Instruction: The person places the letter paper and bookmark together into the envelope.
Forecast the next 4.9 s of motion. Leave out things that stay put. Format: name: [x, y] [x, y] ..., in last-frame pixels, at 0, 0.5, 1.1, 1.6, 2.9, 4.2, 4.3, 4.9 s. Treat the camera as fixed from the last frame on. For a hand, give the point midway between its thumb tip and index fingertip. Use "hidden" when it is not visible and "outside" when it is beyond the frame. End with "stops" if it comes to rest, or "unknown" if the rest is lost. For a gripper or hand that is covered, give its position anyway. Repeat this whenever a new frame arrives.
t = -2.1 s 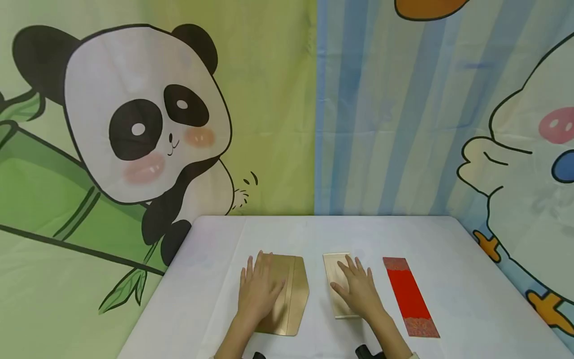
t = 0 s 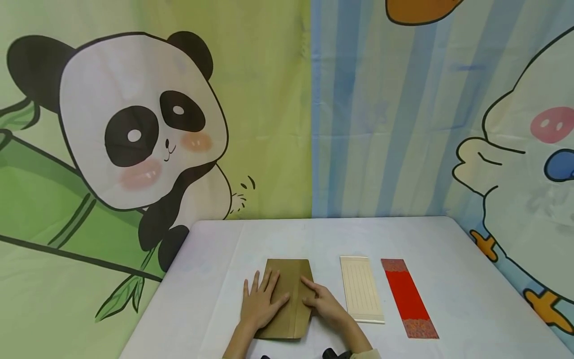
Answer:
right hand: [300, 290] [301, 287] [302, 287] [302, 289] [301, 288] [355, 283] stops

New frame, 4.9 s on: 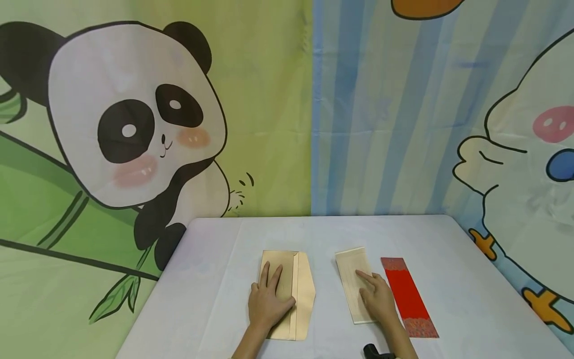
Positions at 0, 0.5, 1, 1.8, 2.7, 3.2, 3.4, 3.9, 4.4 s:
folded cream letter paper: [357, 285] [346, 281] [315, 287] [303, 296] [300, 297] [298, 297] stops
right hand: [358, 281] [352, 278] [322, 284] [303, 293] [299, 295] [295, 295] [299, 297] [294, 298] [294, 300]

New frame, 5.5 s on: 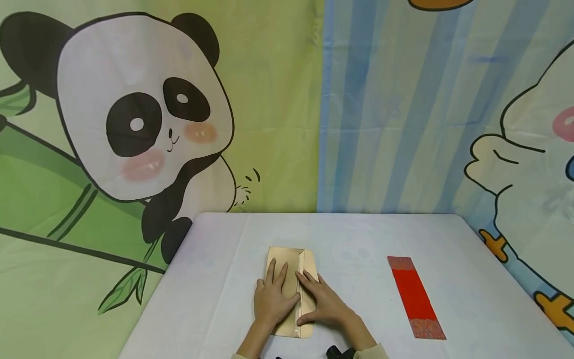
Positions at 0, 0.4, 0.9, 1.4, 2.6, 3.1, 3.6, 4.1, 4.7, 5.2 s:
red bookmark: [415, 296] [415, 296] [415, 296] [415, 296] [409, 294] [413, 296] [412, 295] [410, 298] [361, 287] [317, 292]
right hand: [295, 298] [295, 298] [293, 299] [293, 297] [402, 279] [413, 289] [413, 286] [413, 282] [366, 278] [320, 282]

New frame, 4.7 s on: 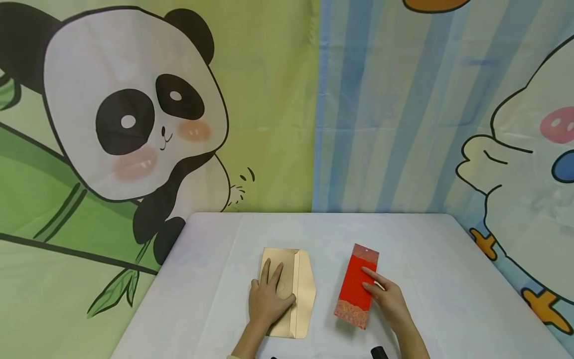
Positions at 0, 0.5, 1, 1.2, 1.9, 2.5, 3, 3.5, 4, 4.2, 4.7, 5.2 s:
red bookmark: [357, 286] [313, 291] [308, 295] [304, 296] [302, 296] [299, 295] [298, 295] [297, 294] [295, 293] [294, 292] [294, 293] hidden
right hand: [361, 277] [316, 281] [309, 285] [305, 287] [303, 293] [297, 296] [297, 299] [294, 297] [292, 294] stops

